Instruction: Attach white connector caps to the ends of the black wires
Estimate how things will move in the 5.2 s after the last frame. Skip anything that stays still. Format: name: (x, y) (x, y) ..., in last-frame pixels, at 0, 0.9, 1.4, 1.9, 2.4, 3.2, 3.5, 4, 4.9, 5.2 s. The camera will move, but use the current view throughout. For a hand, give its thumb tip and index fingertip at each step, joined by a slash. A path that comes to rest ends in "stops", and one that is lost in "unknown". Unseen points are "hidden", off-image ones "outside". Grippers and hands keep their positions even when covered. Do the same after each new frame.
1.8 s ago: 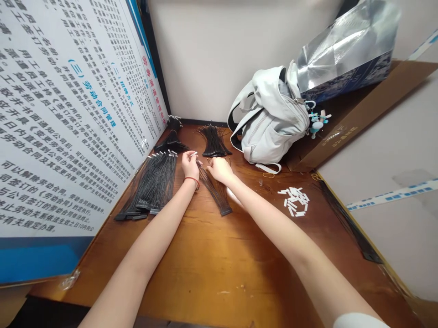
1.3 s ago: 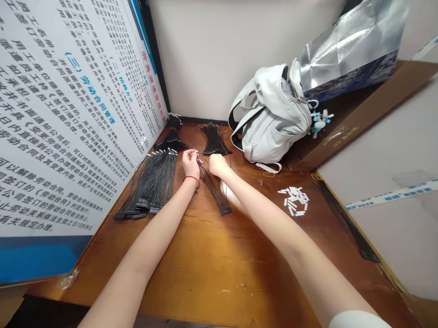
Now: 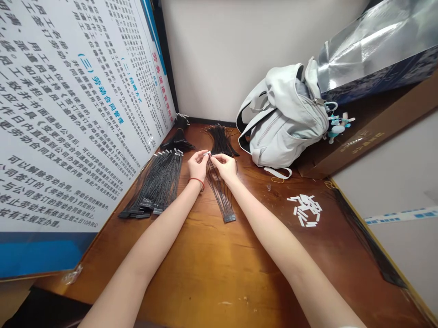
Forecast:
right hand: (211, 157)/(210, 158) (213, 157)/(212, 159) (213, 157)/(212, 159) (224, 197)/(222, 200) (213, 167)/(214, 168) (214, 154)/(214, 156) stops

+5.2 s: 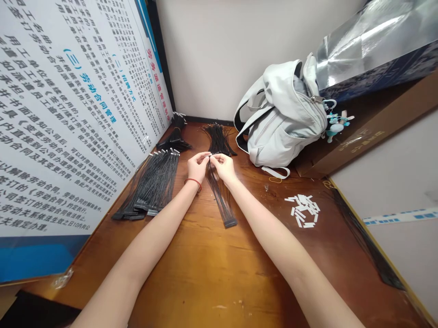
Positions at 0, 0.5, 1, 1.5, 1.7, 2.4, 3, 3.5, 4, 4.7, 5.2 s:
right hand: (210, 155)/(210, 158) (227, 166)/(228, 168) (226, 167)/(227, 167) (221, 167)/(223, 171) (218, 164)/(218, 166) (210, 157)/(211, 159) (212, 157)/(212, 159) (214, 157)/(213, 159) (215, 158)/(213, 160) (219, 160)/(218, 161) (214, 156)/(214, 158)

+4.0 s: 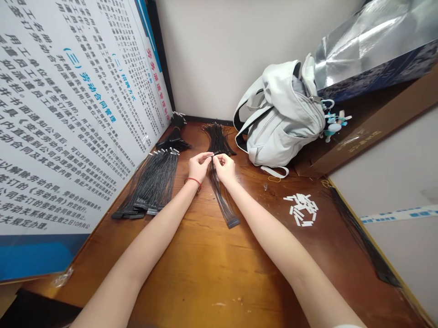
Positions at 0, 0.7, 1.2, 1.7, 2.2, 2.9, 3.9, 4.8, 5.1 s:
black wire harness with white connector: (222, 196) (219, 195) (219, 195) (219, 195) (219, 195) (219, 195) (220, 196) (221, 199) (223, 187)
left hand: (211, 158)/(213, 154) (209, 157)/(210, 153) (209, 157)/(210, 153) (210, 156)/(210, 152) (210, 157)/(211, 152) (211, 156)/(211, 152) (211, 158)/(212, 154) (213, 159)/(215, 156) (202, 158)/(202, 155)
right hand: (214, 157)/(212, 159) (218, 160)/(217, 160) (214, 156)/(213, 158) (213, 157)/(213, 159) (213, 156)/(213, 159) (214, 155)/(213, 158) (214, 156)/(213, 158) (214, 156)/(214, 158) (223, 169)/(222, 166)

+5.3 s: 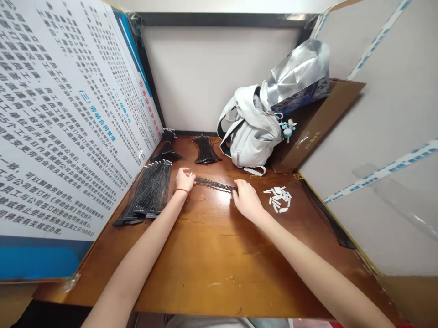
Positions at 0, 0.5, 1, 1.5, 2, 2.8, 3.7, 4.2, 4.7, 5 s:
black wire harness with white connector: (214, 185) (220, 188) (222, 187) (221, 186) (222, 188) (182, 188) (163, 193) hidden hidden hidden
black wire harness: hidden hidden hidden hidden hidden hidden hidden hidden (204, 133) (209, 106)
left hand: (192, 175)/(189, 169) (207, 193)/(196, 180) (214, 196)/(207, 182) (219, 197)/(218, 185) (209, 194)/(205, 182) (182, 181)/(183, 178) (201, 167)/(198, 154) (190, 152)/(193, 150) (195, 150)/(194, 145) (193, 154)/(198, 153)
right hand: (235, 190)/(232, 182) (232, 196)/(237, 184) (230, 195)/(236, 184) (225, 197)/(223, 185) (238, 191)/(234, 188) (218, 205)/(215, 202) (219, 212)/(213, 208) (213, 167)/(206, 165) (203, 120)/(198, 125) (208, 99)/(206, 107)

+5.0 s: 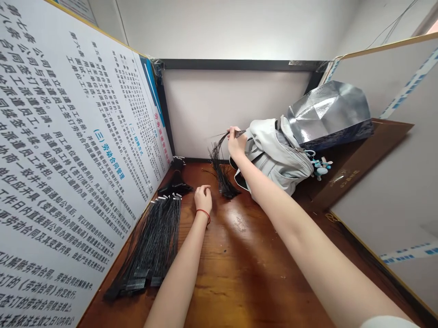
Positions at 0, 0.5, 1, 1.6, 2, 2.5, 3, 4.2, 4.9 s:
black wire harness: (224, 138) (218, 149) (232, 133) (260, 137) (268, 148) (244, 206) (253, 266) (258, 270) (258, 268)
bundle of black wires: (222, 177) (224, 180) (222, 182) (226, 186) (228, 186) (225, 185) stops
left hand: (206, 188)/(211, 187) (206, 188)/(211, 187) (206, 189)/(210, 187) (221, 175)/(214, 166) (227, 173)/(231, 183) (239, 195)/(252, 204) (250, 235)/(255, 248) (263, 305)/(251, 300) (262, 299)/(252, 299)
right hand: (224, 131)/(221, 139) (223, 130)/(222, 140) (235, 119)/(229, 129) (266, 129)/(246, 135) (268, 142)/(253, 150) (261, 205)/(244, 192) (273, 322)/(248, 319) (256, 307)/(255, 299) (258, 300)/(253, 279)

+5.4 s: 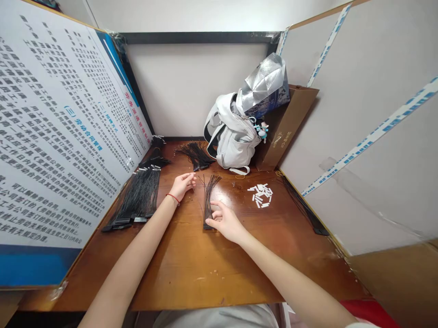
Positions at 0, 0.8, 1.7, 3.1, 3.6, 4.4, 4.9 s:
white connector cap: hidden hidden (252, 192) (204, 170) stops
right hand: (206, 221)/(208, 204) (258, 194)/(256, 197) (255, 193)/(251, 190) (204, 171)/(207, 169) stops

